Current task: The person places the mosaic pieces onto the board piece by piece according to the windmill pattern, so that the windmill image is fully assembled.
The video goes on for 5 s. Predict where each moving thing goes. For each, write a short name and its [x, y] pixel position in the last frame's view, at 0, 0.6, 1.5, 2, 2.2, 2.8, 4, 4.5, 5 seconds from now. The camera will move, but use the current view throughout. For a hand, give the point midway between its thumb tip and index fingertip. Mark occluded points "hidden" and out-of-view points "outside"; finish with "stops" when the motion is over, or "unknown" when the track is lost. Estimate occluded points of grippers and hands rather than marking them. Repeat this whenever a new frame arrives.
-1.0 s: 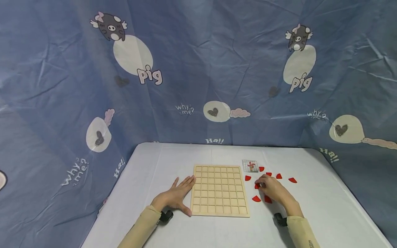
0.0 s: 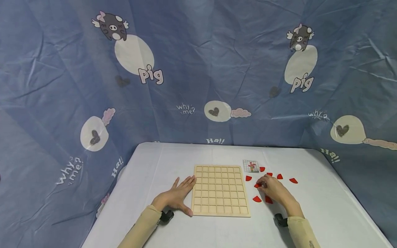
red quarter-circle mosaic piece: [257, 186] [256, 185] [241, 177] [227, 175] [224, 174] [219, 174] stops
right hand: [253, 188] [252, 186] [237, 178] [223, 175] [220, 174] [215, 174] stops

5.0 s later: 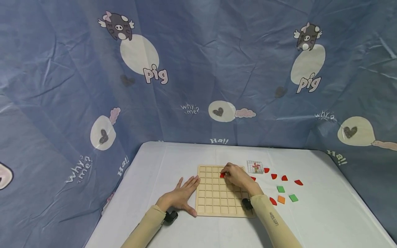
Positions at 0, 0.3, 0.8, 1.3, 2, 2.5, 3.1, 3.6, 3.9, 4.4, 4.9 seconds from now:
right hand: [218, 175] [218, 175] [218, 174] [220, 173] [239, 169] [249, 176] [247, 179] [249, 181] stops

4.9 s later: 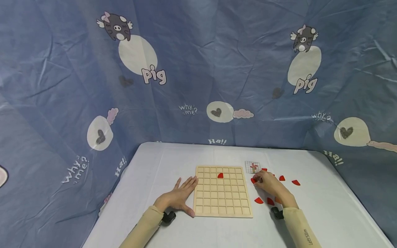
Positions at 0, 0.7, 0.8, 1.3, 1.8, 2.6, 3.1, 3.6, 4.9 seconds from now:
red quarter-circle mosaic piece: [254, 180] [253, 179] [251, 179] [238, 176] [224, 179] [221, 180] stops
right hand: [250, 182] [248, 181] [247, 180] [233, 177] [220, 180] [216, 182] [216, 182] [216, 181] [242, 176]

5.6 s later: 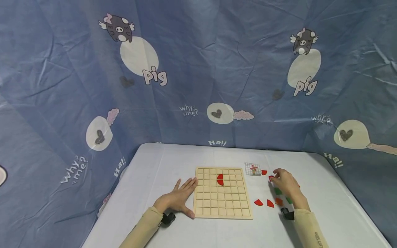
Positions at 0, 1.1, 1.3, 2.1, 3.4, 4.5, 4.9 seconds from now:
red quarter-circle mosaic piece: [271, 178] [271, 178] [270, 180] [269, 179] [253, 177] [231, 181] [229, 183]
right hand: [268, 176] [266, 180] [266, 180] [263, 181] [248, 179] [226, 182] [224, 184]

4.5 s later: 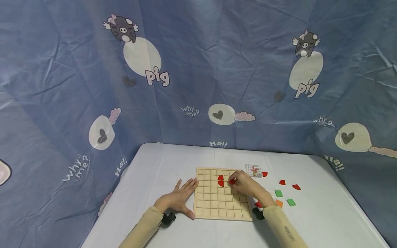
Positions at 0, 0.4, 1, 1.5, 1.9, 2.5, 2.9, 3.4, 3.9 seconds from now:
right hand: [226, 183] [225, 185] [224, 184] [225, 184] [223, 184] [226, 184] [243, 179] [260, 173] [260, 175]

